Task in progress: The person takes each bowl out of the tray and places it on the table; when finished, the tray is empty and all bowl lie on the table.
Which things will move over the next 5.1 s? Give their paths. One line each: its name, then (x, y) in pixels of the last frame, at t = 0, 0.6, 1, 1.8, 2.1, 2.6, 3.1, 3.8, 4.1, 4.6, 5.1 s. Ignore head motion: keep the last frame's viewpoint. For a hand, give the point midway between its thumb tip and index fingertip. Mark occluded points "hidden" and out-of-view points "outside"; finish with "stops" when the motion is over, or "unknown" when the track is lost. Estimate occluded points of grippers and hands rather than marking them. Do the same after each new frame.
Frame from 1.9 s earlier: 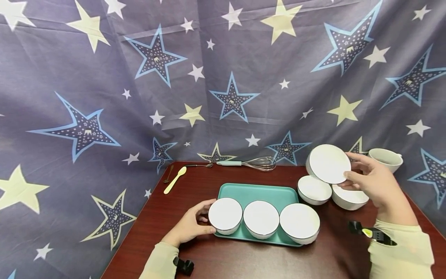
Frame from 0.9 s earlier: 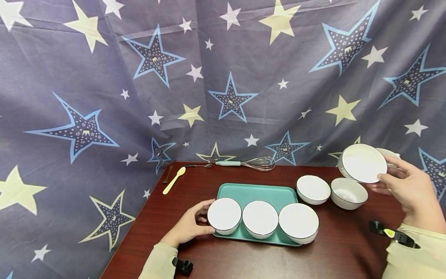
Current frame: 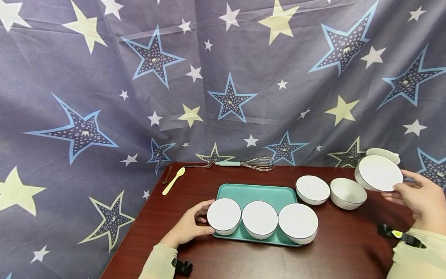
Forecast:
white bowl with dark rim: (378, 174) (387, 180) (386, 185) (389, 193) (388, 197) stops
right hand: (388, 175) (397, 182) (394, 186) (403, 199) (402, 202) (401, 202) unknown

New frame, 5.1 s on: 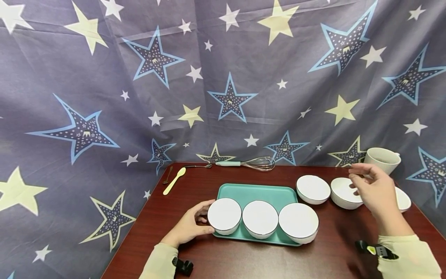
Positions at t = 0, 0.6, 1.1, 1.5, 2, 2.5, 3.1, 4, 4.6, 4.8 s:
white bowl with dark rim: (299, 224) (299, 224) (299, 224) (299, 224) (299, 224) (298, 224) (298, 224) (302, 223) (307, 220) (311, 219)
right hand: (345, 170) (315, 190) (308, 200) (307, 205) (303, 207) (303, 209) (302, 209) (306, 211) (312, 208) (316, 207)

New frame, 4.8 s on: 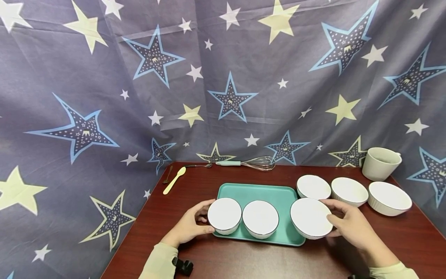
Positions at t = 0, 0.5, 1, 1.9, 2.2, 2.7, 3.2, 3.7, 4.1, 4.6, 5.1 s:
white bowl with dark rim: (311, 219) (322, 219) (325, 220) (322, 222) stops
right hand: (316, 207) (328, 208) (331, 209) (327, 213) (327, 213) (327, 211) (331, 209) (329, 195) (320, 186) (305, 182) (288, 187)

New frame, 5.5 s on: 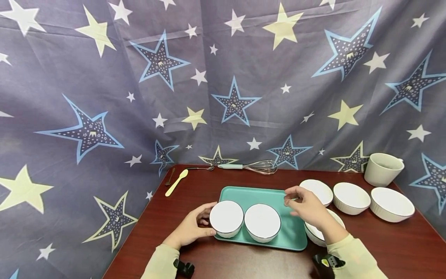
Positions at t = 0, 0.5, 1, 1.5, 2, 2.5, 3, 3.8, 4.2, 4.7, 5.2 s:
white bowl with dark rim: (263, 223) (263, 223) (263, 223) (263, 223) (262, 223) (262, 223) (265, 220) (273, 211) (282, 209) (293, 211) (311, 214)
right hand: (280, 196) (272, 203) (266, 210) (265, 213) (265, 213) (266, 212) (267, 208) (276, 200) (285, 198) (296, 199) (315, 202)

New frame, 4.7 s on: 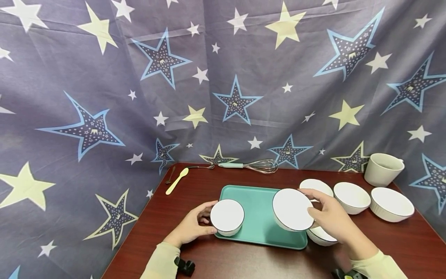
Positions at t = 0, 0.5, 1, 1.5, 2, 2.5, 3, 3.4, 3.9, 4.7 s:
white bowl with dark rim: (293, 210) (311, 213) (331, 210) (348, 210) (365, 217) (371, 222) (369, 225) (369, 228) stops
right hand: (297, 198) (316, 202) (336, 200) (353, 202) (372, 212) (380, 218) (379, 220) (377, 221) (373, 225) (376, 226)

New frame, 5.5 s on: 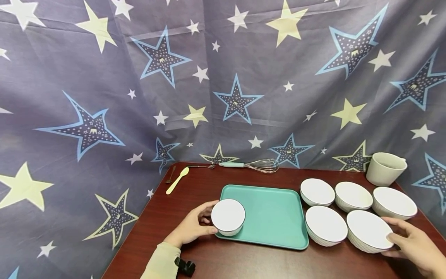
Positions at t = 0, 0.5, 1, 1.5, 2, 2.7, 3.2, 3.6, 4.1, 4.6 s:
left hand: (213, 214) (214, 214) (214, 214) (214, 213) (213, 214) (209, 217) (211, 220) (211, 222) stops

